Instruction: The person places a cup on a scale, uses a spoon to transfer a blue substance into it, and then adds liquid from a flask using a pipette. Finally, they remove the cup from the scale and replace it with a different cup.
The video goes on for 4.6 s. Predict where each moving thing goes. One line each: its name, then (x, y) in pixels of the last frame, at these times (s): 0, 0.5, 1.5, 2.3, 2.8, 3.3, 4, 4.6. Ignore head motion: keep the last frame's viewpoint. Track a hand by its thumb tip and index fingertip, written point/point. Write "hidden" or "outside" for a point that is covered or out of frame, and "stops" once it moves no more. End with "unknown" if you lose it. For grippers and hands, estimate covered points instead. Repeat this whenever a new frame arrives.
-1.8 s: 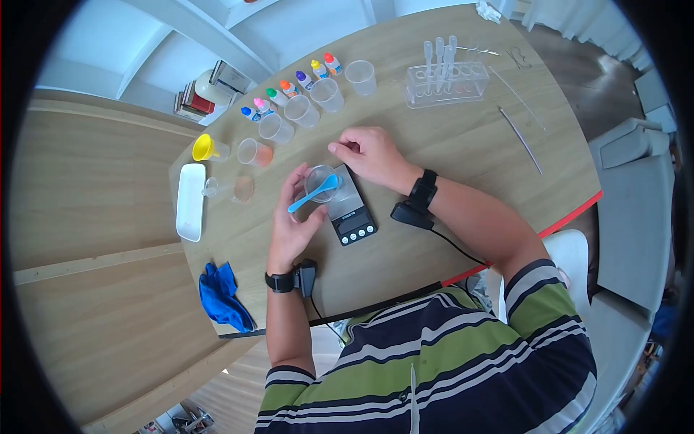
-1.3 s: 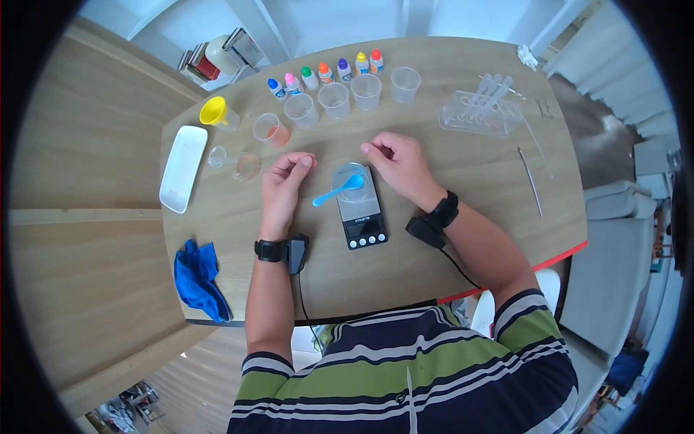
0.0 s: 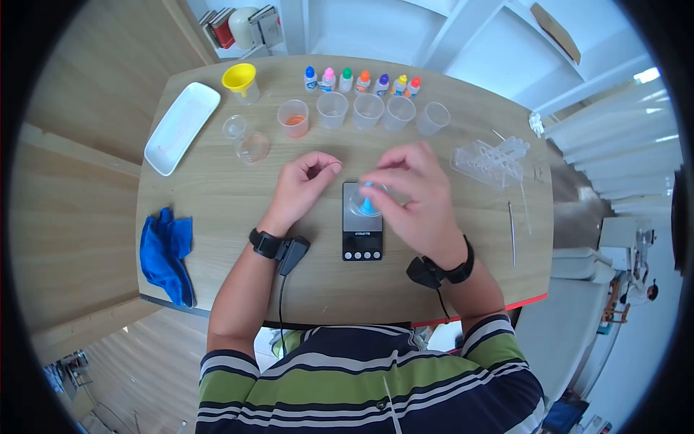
blue plastic spoon: (368, 197) (382, 186) (368, 190) (372, 197) (374, 193) (375, 197) (377, 185) (373, 194)
left hand: (336, 168)/(339, 167) (332, 167)/(334, 166) (332, 169)/(335, 168) (333, 169)/(335, 168) (333, 179)/(335, 167) (365, 226)/(371, 177) (353, 205)/(358, 167) (365, 223)/(369, 182)
right hand: (367, 197)/(369, 183) (394, 177)/(392, 164) (378, 186)/(373, 175) (383, 180)/(382, 176) (386, 170)/(385, 167) (386, 184)/(382, 179) (399, 195)/(397, 186) (396, 187)/(391, 181)

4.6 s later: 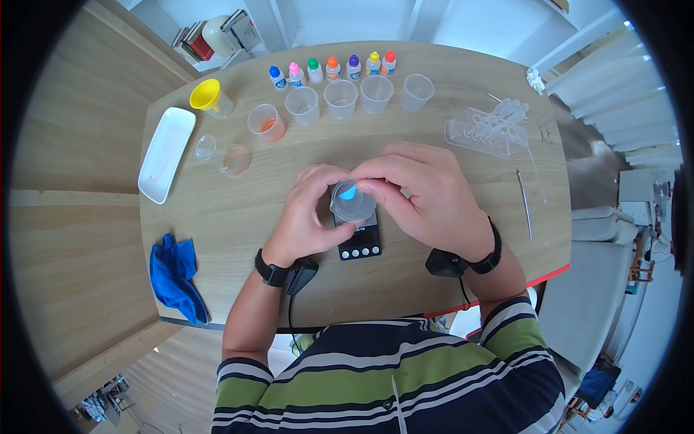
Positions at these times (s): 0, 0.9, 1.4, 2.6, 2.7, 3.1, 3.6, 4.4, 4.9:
clear plastic beaker: (352, 201) (349, 199) (352, 201) (321, 179) (321, 179) (319, 177) (335, 188) (340, 182) (318, 177)
blue plastic spoon: (352, 191) (354, 186) (354, 196) (327, 193) (327, 194) (333, 186) (347, 175) (334, 195) (328, 184)
left hand: (355, 221)/(349, 178) (345, 215)/(347, 173) (346, 214)/(348, 176) (338, 198)/(312, 157) (336, 198)/(311, 157) (334, 197)/(309, 157) (344, 204)/(327, 163) (348, 207)/(333, 164) (337, 196)/(306, 157)
right hand: (369, 184)/(361, 178) (368, 189)/(357, 182) (364, 192)/(356, 186) (339, 241)/(328, 212) (338, 237)/(342, 211) (351, 216)/(369, 205) (374, 171)/(376, 166) (340, 238)/(321, 229) (342, 227)/(323, 215)

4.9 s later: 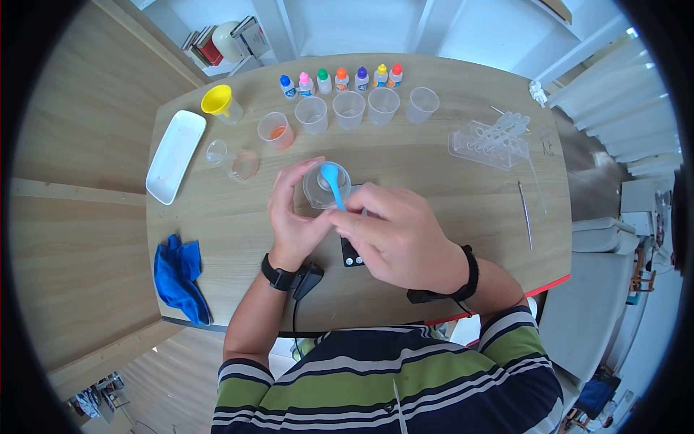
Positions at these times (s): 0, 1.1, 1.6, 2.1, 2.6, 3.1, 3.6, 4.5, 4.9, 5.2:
clear plastic beaker: (326, 184) (347, 196) (348, 202) (343, 190) (320, 180) (334, 187) (349, 200) (334, 185) (317, 185) (333, 217)
blue plastic spoon: (336, 191) (353, 182) (344, 200) (336, 200) (330, 183) (346, 177) (347, 192) (347, 172) (332, 166) (342, 213)
left hand: (344, 203)/(314, 165) (346, 212)/(338, 173) (349, 215)/(345, 178) (349, 211)/(333, 170) (337, 198)/(308, 162) (341, 203)/(319, 165) (348, 212)/(343, 177) (347, 205)/(321, 163) (336, 203)/(300, 163) (349, 231)/(323, 192)
right hand: (348, 233)/(331, 221) (366, 179)/(370, 169) (359, 200)/(344, 176) (335, 246)/(320, 231) (347, 226)/(331, 209) (371, 172)/(372, 160) (363, 184)/(367, 179) (362, 168)/(374, 174) (366, 170)/(369, 163) (368, 197)/(361, 184)

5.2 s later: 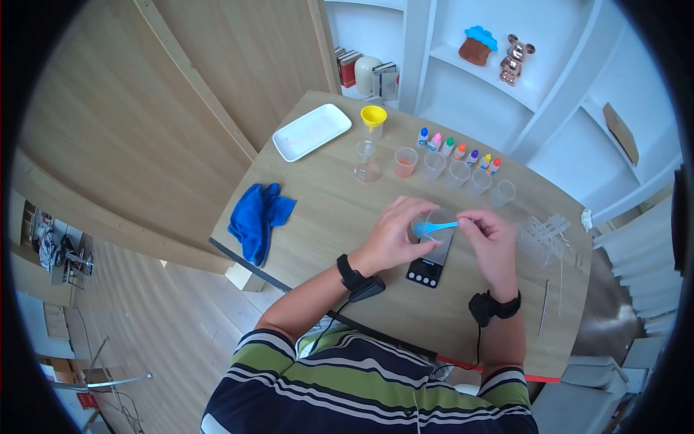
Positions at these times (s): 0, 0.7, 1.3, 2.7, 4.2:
blue plastic spoon: (438, 227) (452, 219) (444, 223) (453, 224) (447, 224)
right hand: (459, 223)/(458, 214) (472, 221)/(475, 220) (458, 225)/(459, 222) (460, 230)/(464, 227) (454, 231)/(459, 231)

